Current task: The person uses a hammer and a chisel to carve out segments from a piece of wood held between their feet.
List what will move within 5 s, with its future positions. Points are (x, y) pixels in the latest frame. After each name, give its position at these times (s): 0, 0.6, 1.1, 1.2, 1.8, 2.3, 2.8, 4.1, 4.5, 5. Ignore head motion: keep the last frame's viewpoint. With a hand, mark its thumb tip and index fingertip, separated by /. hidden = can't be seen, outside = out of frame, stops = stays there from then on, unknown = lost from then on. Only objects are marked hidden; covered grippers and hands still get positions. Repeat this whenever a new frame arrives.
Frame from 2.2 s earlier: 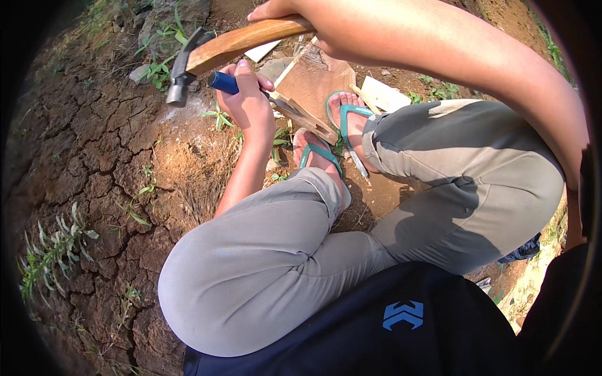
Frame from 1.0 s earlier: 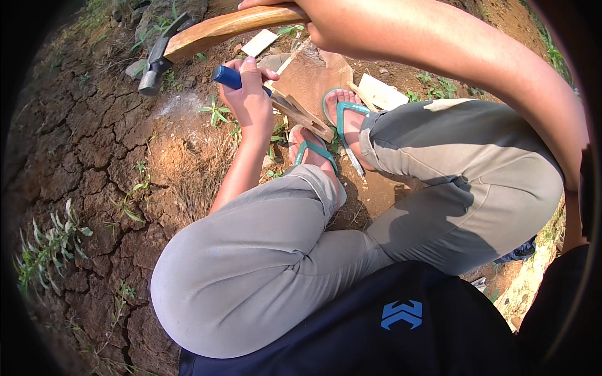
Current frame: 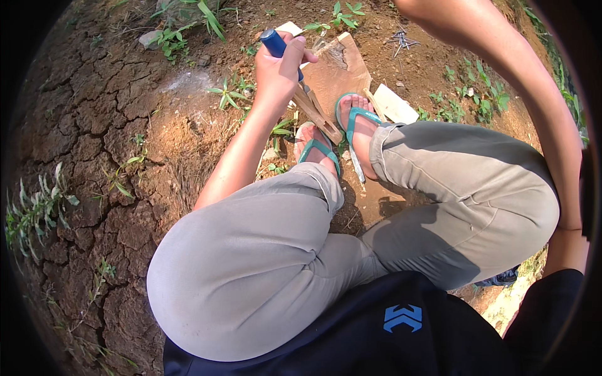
claw hammer with wooden handle: outside outside (344, 4) outside outside outside (324, 9) (314, 22) (344, 1) (335, 10)
blue-handled chisel: (294, 70) (312, 60) (313, 61) (313, 61) (307, 61) (306, 64) (303, 70) (306, 72) (303, 72) (306, 78)
left hand: (301, 37)/(295, 49) (333, 23)/(325, 31) (332, 29)/(326, 37) (332, 29)/(327, 37) (324, 31)/(318, 38) (322, 32)/(321, 39) (314, 36)/(314, 45) (311, 36)/(308, 49) (309, 42)/(306, 55) (316, 48)/(310, 62)
right hand: outside (439, 3)/outside (410, 8)/outside outside (412, 21)/outside (400, 5)/outside (394, 12)/outside (384, 18)/(343, 5) (379, 15)/(334, 1) (386, 24)/(336, 7)

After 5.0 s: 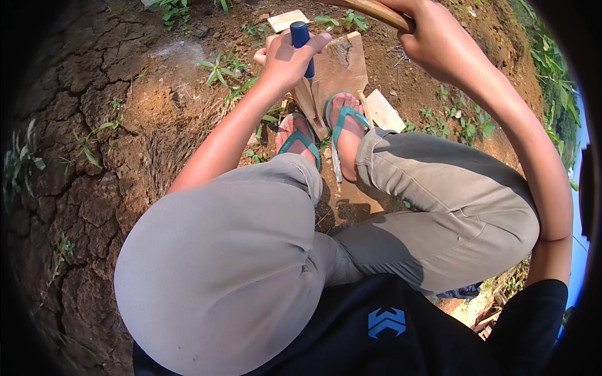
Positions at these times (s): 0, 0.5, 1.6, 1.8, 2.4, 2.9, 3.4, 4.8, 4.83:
claw hammer with wooden handle: (362, 6) (339, 9) (348, 35) (340, 14) (347, 44) (399, 26) (380, 58) (384, 91) (384, 91)
blue-handled chisel: (308, 66) (309, 68) (312, 72) (309, 68) (308, 75) (304, 92) (218, 32) (252, 67) (253, 67)
left hand: (326, 39)/(315, 52) (329, 43)/(313, 59) (328, 48)/(314, 64) (325, 48)/(314, 63) (327, 58)/(319, 59) (314, 57)/(307, 80) outside/(211, 11) (292, 47)/(275, 58) (291, 48)/(274, 58)
right hand: (408, 32)/(364, 4) (404, 37)/(367, 12) (410, 56)/(375, 29) (400, 49)/(370, 27) (392, 60)/(372, 38) (409, 46)/(390, 22) (399, 83)/(399, 69) (336, 102)/(336, 97) (340, 104)/(339, 99)

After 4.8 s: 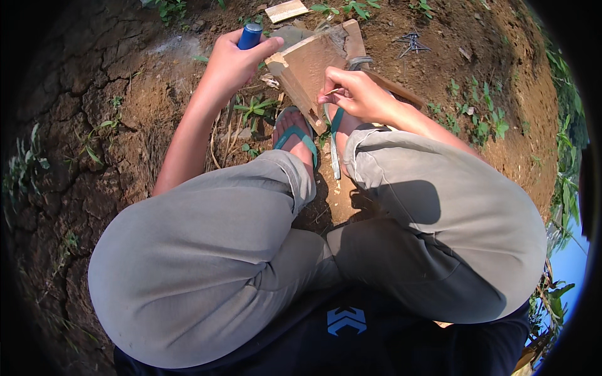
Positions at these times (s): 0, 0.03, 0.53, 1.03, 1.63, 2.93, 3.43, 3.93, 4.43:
claw hammer with wooden handle: (388, 85) (388, 85) (388, 85) (388, 85) (388, 85) (382, 79) (380, 80) (386, 49) (363, 32)
blue-handled chisel: (240, 62) (241, 62) (232, 64) (232, 65) (238, 61) (231, 76) (256, 71) (252, 72) (243, 73)
wooden board assembly with mortised post: (312, 68) (312, 68) (312, 68) (312, 68) (312, 68) (312, 68) (312, 68) (354, 67) (340, 70)
thin wood splinter: (335, 91) (337, 94) (335, 115) (340, 112) hidden hidden hidden hidden hidden
left hand: (281, 40)/(264, 51) (279, 40)/(263, 51) (269, 34)/(256, 47) (268, 35)/(254, 49) (276, 30)/(260, 44) (268, 53)/(248, 56) (290, 76)/(272, 57) (273, 64)/(264, 57) (272, 67)/(254, 57)
right hand: (332, 96)/(332, 91) (337, 99)/(335, 93) (359, 121)/(362, 118) (359, 114)/(368, 110) (341, 112)/(344, 105) (384, 83)/(382, 65) (381, 88)/(381, 73) (361, 60)/(371, 39) (336, 35)/(344, 26)

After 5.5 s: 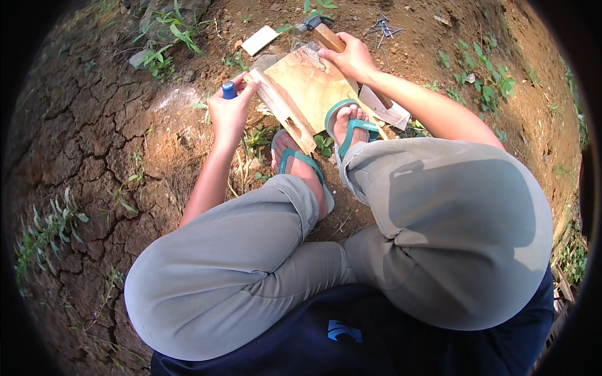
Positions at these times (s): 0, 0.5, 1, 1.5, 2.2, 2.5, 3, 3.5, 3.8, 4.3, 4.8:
claw hammer with wooden handle: (339, 48) (356, 54) (355, 51) (350, 53) (354, 51) (381, 28) (341, 9) (345, 53) (342, 64) stops
blue-handled chisel: (230, 97) (247, 103) (242, 97) (237, 98) (222, 103) (181, 61) (196, 41) (202, 41) (215, 44) (210, 44) (218, 40)
left hand: (255, 81)/(244, 76) (279, 93)/(264, 81) (271, 92)/(261, 83) (261, 94)/(255, 86) (244, 83)/(241, 87) (188, 26)/(186, 37) (170, 1)/(172, 8) (163, 18)/(176, 7) (184, 3)/(191, 2) outside/(182, 5) outside/(193, 2)
right hand: (319, 52)/(329, 41) (334, 60)/(341, 49) (335, 57)/(341, 48) (328, 57)/(334, 53) (336, 61)/(347, 47) (364, 38)/(365, 27) (313, 15)/(320, 4) (345, 60)/(338, 41) (343, 74)/(337, 53) stops

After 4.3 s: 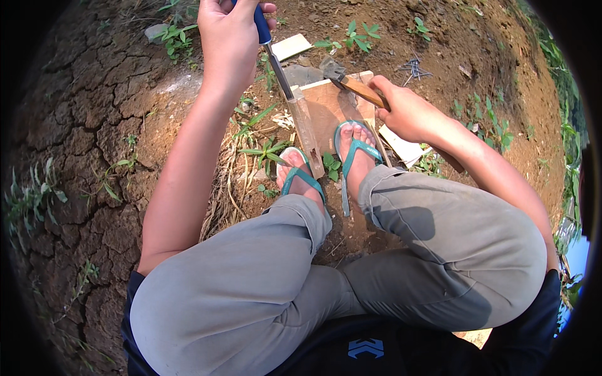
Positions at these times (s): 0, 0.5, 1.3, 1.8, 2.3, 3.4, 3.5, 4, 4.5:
claw hammer with wooden handle: (376, 100) (377, 100) (377, 99) (377, 99) (376, 99) (377, 99) (377, 99) (419, 15) hidden
blue-handled chisel: (265, 38) (272, 37) (283, 33) (265, 40) (269, 42) (269, 41) (269, 40) (268, 37) (274, 34)
right hand: (378, 110)/(374, 87) (379, 111)/(374, 88) (380, 112)/(376, 90) (382, 113)/(377, 90) (381, 111)/(376, 89) (381, 112)/(376, 89) (381, 112)/(376, 90) (398, 12)/outside unknown

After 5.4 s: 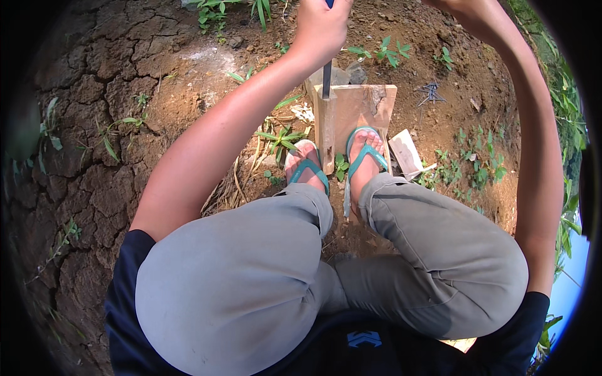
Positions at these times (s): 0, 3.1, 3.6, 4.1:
blue-handled chisel: (328, 42) (323, 67) stops

